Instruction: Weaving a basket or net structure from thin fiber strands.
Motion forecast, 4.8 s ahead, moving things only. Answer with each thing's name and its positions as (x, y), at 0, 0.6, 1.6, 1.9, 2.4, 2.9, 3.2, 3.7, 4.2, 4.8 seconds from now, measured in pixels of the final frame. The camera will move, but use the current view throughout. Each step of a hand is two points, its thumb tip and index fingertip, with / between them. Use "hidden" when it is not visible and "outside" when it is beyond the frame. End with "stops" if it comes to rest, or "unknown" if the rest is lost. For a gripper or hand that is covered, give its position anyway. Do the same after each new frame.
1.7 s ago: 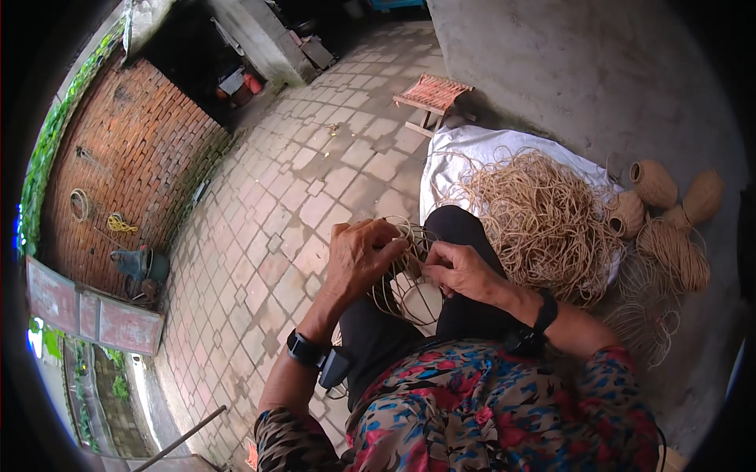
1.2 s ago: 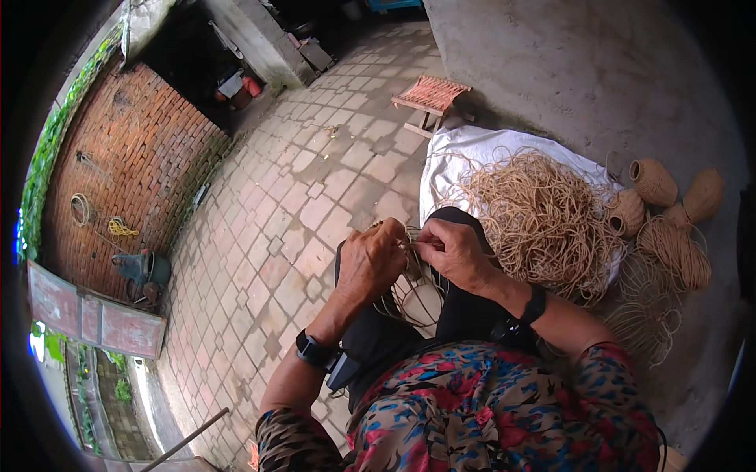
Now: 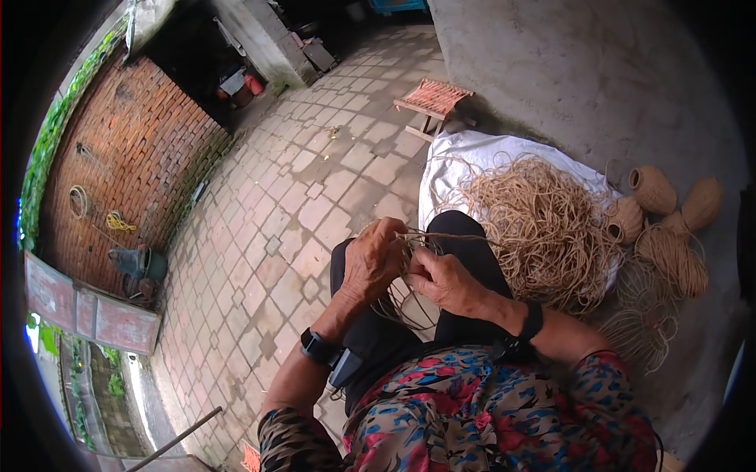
partly woven basket frame: (402, 278) (366, 228) (407, 280) (406, 279) (409, 275) (402, 271) (405, 272) (402, 268) (402, 269) (411, 277)
long weaving fiber strand: (446, 235) (437, 225) (410, 268) (430, 241) (426, 254) (427, 262) (423, 245) (263, 262) (270, 284) (420, 216)
left hand: (396, 242)/(399, 230) (334, 208)/(327, 199) (399, 261)/(405, 250) (405, 260)/(407, 245) (404, 259)/(403, 235) (397, 249)/(398, 225) (399, 250)/(402, 229) (133, 266)/(132, 261) (217, 255)/(209, 246) (412, 262)/(403, 261)
right hand: (409, 278)/(416, 268) (556, 226)/(555, 242) (421, 279)/(420, 279) (449, 235)/(449, 236) (437, 259)/(444, 256) (441, 271)/(445, 263) (440, 245)/(445, 241) (408, 240)/(413, 235) (413, 246)/(417, 245) (449, 254)/(453, 253)

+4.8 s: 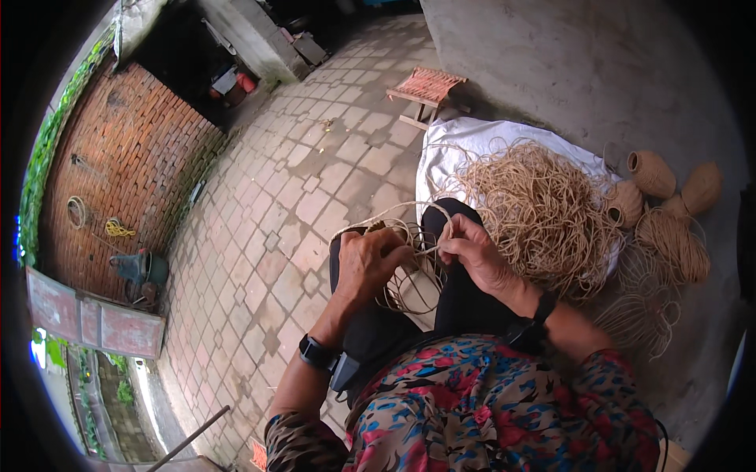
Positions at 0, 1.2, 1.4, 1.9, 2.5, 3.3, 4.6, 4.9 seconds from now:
partly woven basket frame: (406, 267) (403, 267) (401, 271) (395, 269) (382, 259) (365, 252) (391, 272) (397, 265)
long weaving fiber strand: (413, 204) (385, 174) (412, 242) (404, 241) (377, 228) (395, 232) (390, 237) (410, 236)
left hand: (407, 251)/(398, 251) (402, 257)/(401, 236) (406, 252)/(407, 227) (396, 256)/(406, 230) (369, 226)/(357, 215) (324, 223)/(324, 232) (391, 247)/(387, 234) (395, 245)/(386, 232)
right hand: (445, 242)/(448, 240) (412, 245)/(421, 237) (420, 261)/(424, 246) (406, 270)/(410, 260) (385, 235)/(389, 227) (464, 245)/(473, 240) (397, 221)/(400, 231) (423, 233)/(428, 231)

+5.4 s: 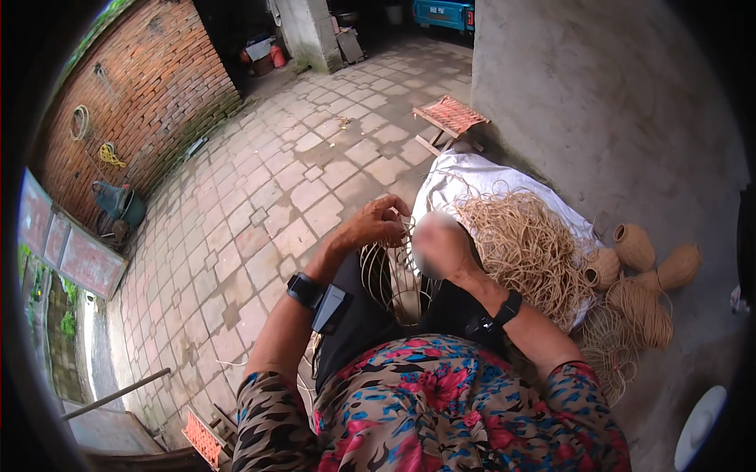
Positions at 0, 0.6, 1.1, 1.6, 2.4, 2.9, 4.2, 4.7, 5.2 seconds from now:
partly woven basket frame: (395, 257) (400, 249) (398, 245) (403, 250) (413, 255) (405, 260) stops
long weaving fiber strand: (408, 230) (357, 192) (253, 183) (399, 236) (425, 232) (422, 234) (438, 256) (428, 244) (448, 282)
left hand: (402, 232)/(405, 216) (295, 135)/(304, 122) (105, 169)/(109, 151) (366, 232)/(369, 227) (410, 236)/(412, 224) (405, 240)/(414, 228) (405, 238)/(407, 222) (409, 240)/(414, 225) (407, 237)/(407, 221)
right hand: (417, 238)/(423, 238) (432, 215)/(434, 216) (395, 216)/(399, 213) (432, 237)/(423, 244) (429, 241)/(432, 238) (426, 246)/(431, 243) (449, 286)/(455, 285) (423, 276)/(427, 263) (472, 314)/(478, 311)

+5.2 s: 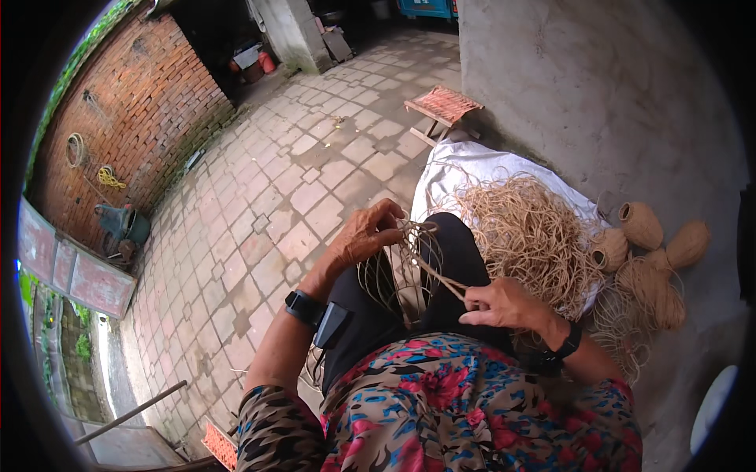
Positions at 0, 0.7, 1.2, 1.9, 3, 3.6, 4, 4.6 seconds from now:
long weaving fiber strand: (443, 280) (479, 256) (459, 262) (412, 235) (399, 230) (399, 223) (272, 230) (342, 174)
left hand: (400, 235)/(398, 219) (403, 235)/(404, 223) (398, 232)/(406, 223) (399, 242)/(397, 229) (388, 230)/(401, 217) (386, 216)/(391, 202) (179, 226)/(180, 224) (226, 242)/(228, 255)
right hand: (472, 309)/(479, 305) (556, 252)/(553, 263) (505, 243)/(506, 242) (422, 243)/(421, 249) (400, 234)/(406, 235) (409, 235)/(417, 234) (429, 203)/(434, 200) (396, 203)/(400, 205)

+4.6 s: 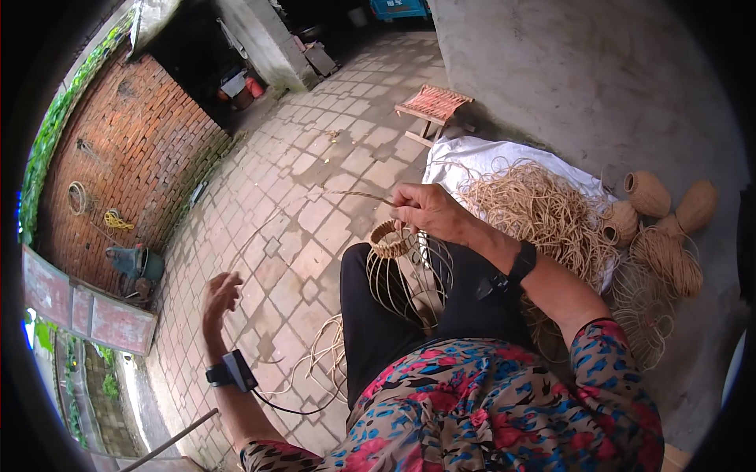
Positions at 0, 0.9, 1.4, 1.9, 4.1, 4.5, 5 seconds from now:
long weaving fiber strand: (337, 194) (426, 244) (421, 235) (415, 232) (393, 217) (421, 233) (419, 232)
left hand: (236, 272)/(241, 284) (404, 245)/(406, 238) (406, 239)/(407, 225) (393, 239)/(403, 233) (406, 237)/(408, 220) (416, 239)/(423, 223) (416, 246)/(424, 250)
right hand: (394, 213)/(399, 214) (425, 257)/(433, 254) (422, 256)/(424, 239) (417, 250)/(424, 250) (394, 224)/(392, 211) (428, 245)/(431, 231) (411, 262)/(423, 258)

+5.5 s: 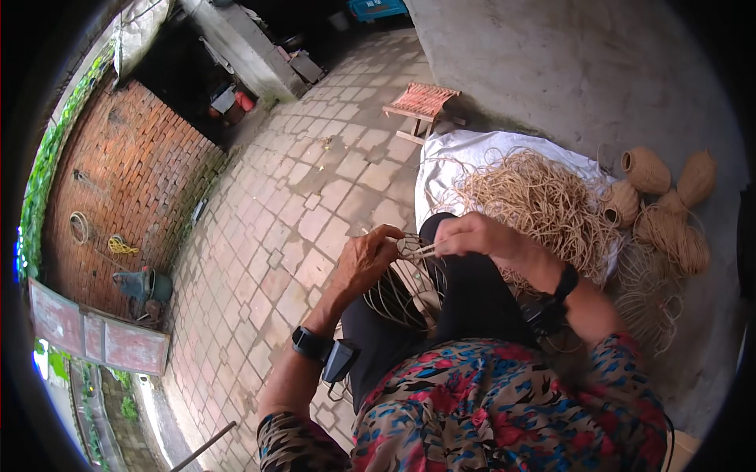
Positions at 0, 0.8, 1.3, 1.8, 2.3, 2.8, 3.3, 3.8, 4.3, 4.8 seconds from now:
partly woven basket frame: (402, 274) (400, 274) (398, 275) (395, 276) (396, 279) (391, 274) (392, 257) stops
long weaving fiber strand: (423, 249) (419, 260) (402, 250) (396, 250) (395, 248) (396, 245) (387, 231) (322, 244) (303, 244) (291, 176)
left hand: (393, 248)/(397, 236) (391, 247)/(396, 235) (390, 251)/(392, 239) (395, 256)/(390, 246) (395, 252)/(392, 242) (387, 242)/(393, 234) (341, 225)/(336, 221) (251, 244)/(254, 245) (221, 241)/(230, 235) (218, 232)/(223, 224)
right hand: (448, 245)/(446, 255) (431, 266)/(436, 255) (425, 244)/(421, 245) (401, 254)/(400, 255) (403, 253)/(406, 249) (399, 249)/(407, 248) (429, 267)/(434, 261) (478, 222)/(480, 213) (440, 196)/(440, 188) (379, 161)/(384, 166)

